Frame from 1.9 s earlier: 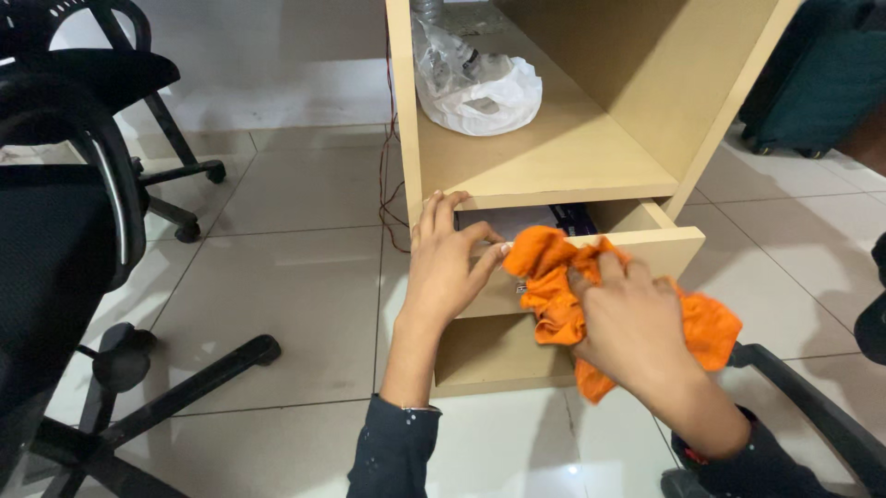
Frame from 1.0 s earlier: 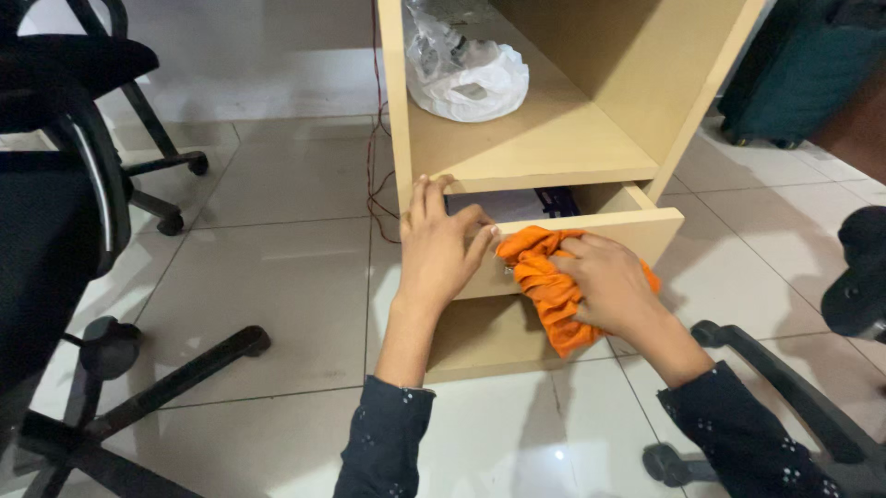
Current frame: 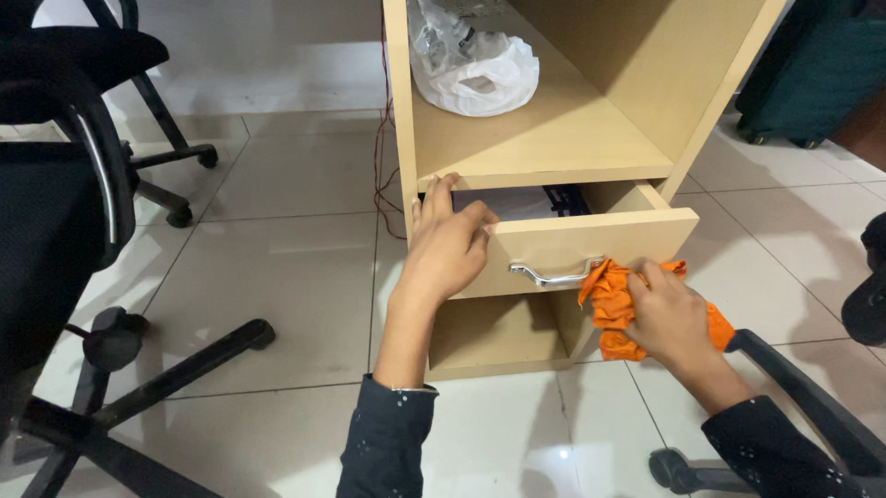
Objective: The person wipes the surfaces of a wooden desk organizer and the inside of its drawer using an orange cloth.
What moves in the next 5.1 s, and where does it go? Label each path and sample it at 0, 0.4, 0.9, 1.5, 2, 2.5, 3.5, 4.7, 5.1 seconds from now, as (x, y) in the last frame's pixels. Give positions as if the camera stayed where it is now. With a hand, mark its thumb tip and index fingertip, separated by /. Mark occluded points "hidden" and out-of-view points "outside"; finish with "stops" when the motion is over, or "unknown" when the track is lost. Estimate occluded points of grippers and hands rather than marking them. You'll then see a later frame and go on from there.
orange cloth: (626, 307) (484, 326) (448, 299) (662, 245) (498, 271) (509, 337) (464, 249) (655, 206) (667, 170)
wooden drawer with metal handle: (555, 253) (555, 253) (555, 253) (555, 253) (553, 262) (583, 330) (557, 314) (584, 309) (587, 305)
left hand: (483, 233)/(490, 219) (474, 230)/(480, 215) (445, 198)/(463, 198) (455, 194)/(467, 186) (434, 195)/(447, 195) (423, 216)/(430, 194) (360, 193)/(370, 119) (634, 299)/(596, 291) (639, 297)/(604, 286)
right hand: (637, 308)/(634, 286) (495, 326)/(489, 297) (469, 288)/(451, 261) (675, 237)/(670, 191) (477, 252)/(490, 238) (514, 342)/(498, 283) (418, 244)/(414, 212) (646, 219)/(650, 213) (648, 240)/(653, 232)

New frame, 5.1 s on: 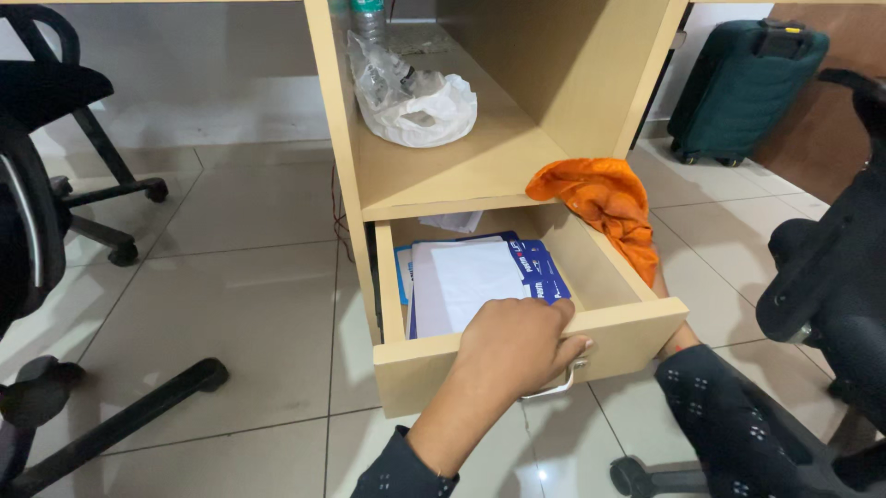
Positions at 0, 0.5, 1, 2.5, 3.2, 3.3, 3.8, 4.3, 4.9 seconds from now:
orange cloth: (606, 205) (692, 321) (565, 314) (469, 331) (464, 311) (463, 303) (306, 240) (381, 366) (308, 267)
wooden drawer with metal handle: (536, 353) (540, 353) (522, 333) (488, 274) (480, 255) (487, 255) stops
left hand: (586, 342)/(552, 330) (587, 346)/(554, 329) (506, 304)/(509, 301) (448, 269)/(346, 194) (438, 245)/(322, 194) (435, 241)/(328, 189) (224, 281)/(243, 248) (292, 302)/(271, 289) (314, 283)/(287, 254)
right hand: (596, 273)/(600, 264) (670, 329)/(676, 311) (564, 357)/(591, 331) (481, 323)/(462, 288) (470, 312)/(455, 273) (472, 310)/(456, 268) (339, 225)/(318, 198) (358, 393)/(345, 368) (306, 294)/(301, 265)

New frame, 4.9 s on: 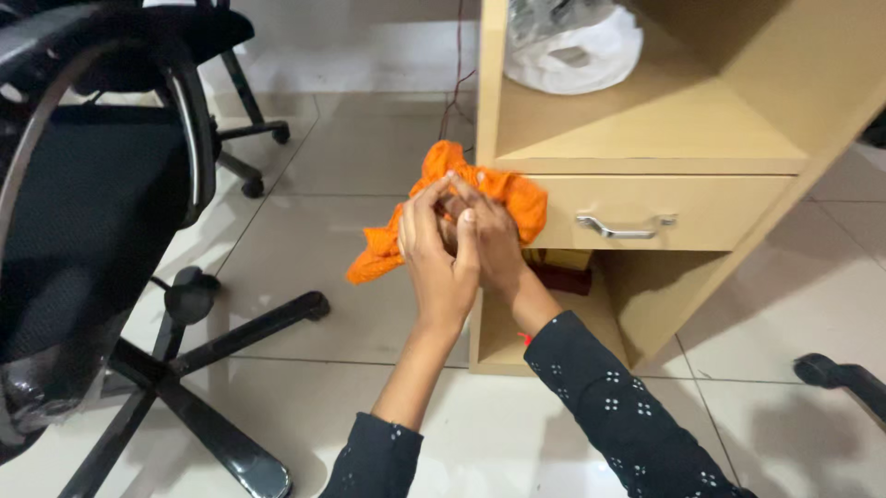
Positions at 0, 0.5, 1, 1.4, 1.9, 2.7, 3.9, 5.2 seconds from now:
orange cloth: (450, 201) (752, 175) (728, 310) (647, 356) (514, 348) (527, 318) (658, 191) outside
left hand: (469, 213)/(447, 180) (664, 275)/(673, 223) (718, 346)/(737, 303) (553, 384)/(557, 367) (518, 391)/(512, 364) (634, 238)/(626, 234) (569, 220)/(567, 174) (564, 239)/(556, 179)
right hand: (444, 227)/(443, 198) (805, 192)/(810, 164) (736, 328)/(757, 306) (637, 380)/(664, 369) (511, 366)/(510, 360) (553, 321)/(560, 293) (656, 210)/(663, 153) outside

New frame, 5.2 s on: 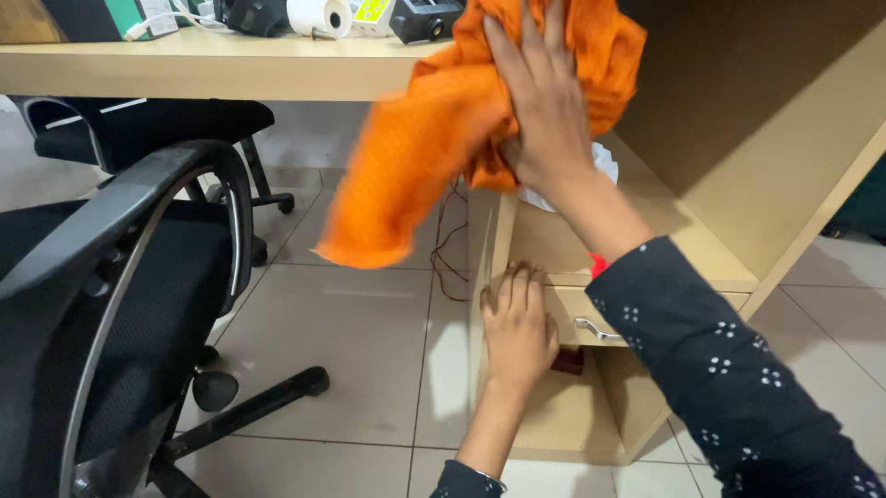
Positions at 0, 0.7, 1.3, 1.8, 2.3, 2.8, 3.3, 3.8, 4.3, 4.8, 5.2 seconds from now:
orange cloth: (471, 111) (393, 122) (441, 312) (413, 348) (575, 350) (786, 288) outside (769, 258) (863, 154) (738, 288) (593, 297)
left hand: (545, 319)/(537, 270) (534, 336)/(521, 292) (392, 289)/(434, 261) (372, 296)/(374, 276) (569, 345)/(558, 304) (765, 266)/(764, 158) (756, 264)/(749, 233) (717, 275)/(720, 254) (644, 259)/(643, 244) (605, 243)/(603, 233) (586, 221)/(586, 218)
right hand: (510, 136)/(499, 33) (404, 120)/(352, 73) (430, 318)/(426, 273) (441, 460)/(429, 354) (554, 388)/(586, 276) (783, 271)/(769, 231) outside (736, 287)/(750, 246) (850, 187)/(875, 146) (724, 321)/(744, 282) (580, 330)/(590, 297)

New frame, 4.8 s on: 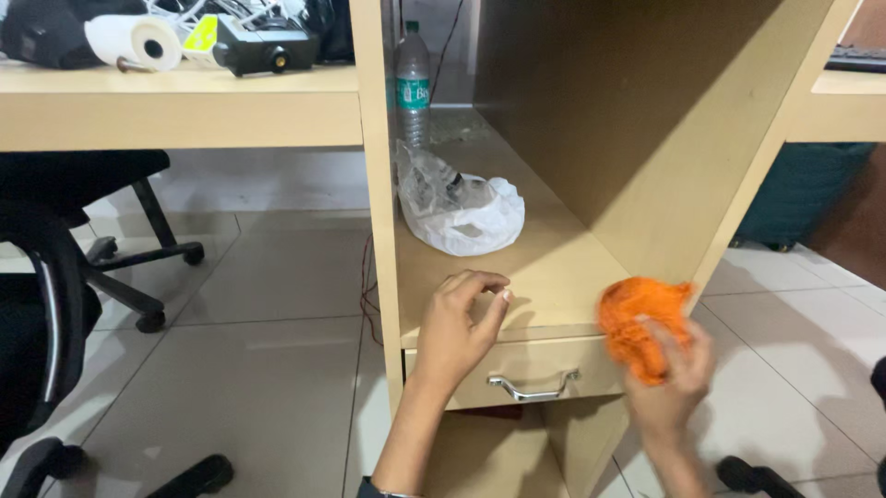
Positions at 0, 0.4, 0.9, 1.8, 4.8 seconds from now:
orange cloth: (642, 324) (505, 349) (624, 368) (493, 423) hidden
left hand: (504, 297)/(502, 285) (483, 273)/(485, 269) (518, 360)/(531, 296) (535, 337)/(535, 318) (436, 40)/outside
right hand: (635, 358)/(646, 319) (497, 385)/(501, 350) (610, 400)/(626, 371) (504, 450)/(490, 393) unknown

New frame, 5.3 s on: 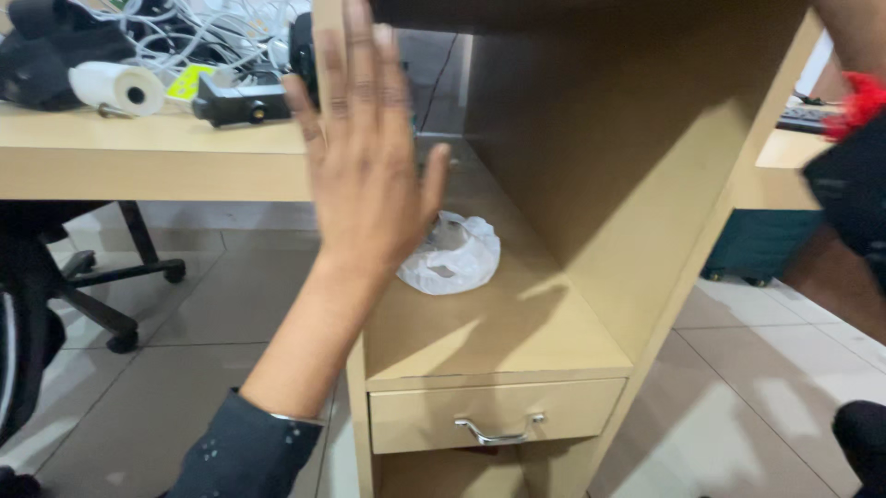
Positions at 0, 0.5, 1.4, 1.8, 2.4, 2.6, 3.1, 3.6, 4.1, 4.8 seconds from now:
orange cloth: hidden (717, 85) (608, 379) (505, 400) (557, 424) (539, 433) (539, 448) (524, 434) (533, 443) (526, 443)
left hand: (447, 150)/(384, 28) (661, 247)/(680, 144) (482, 391)/(470, 344) (483, 397)/(456, 347) (451, 375)/(438, 363) (447, 375)/(440, 365) (441, 382)/(442, 366) (429, 391)/(442, 362) (418, 397)/(448, 360) (451, 411)/(454, 360)

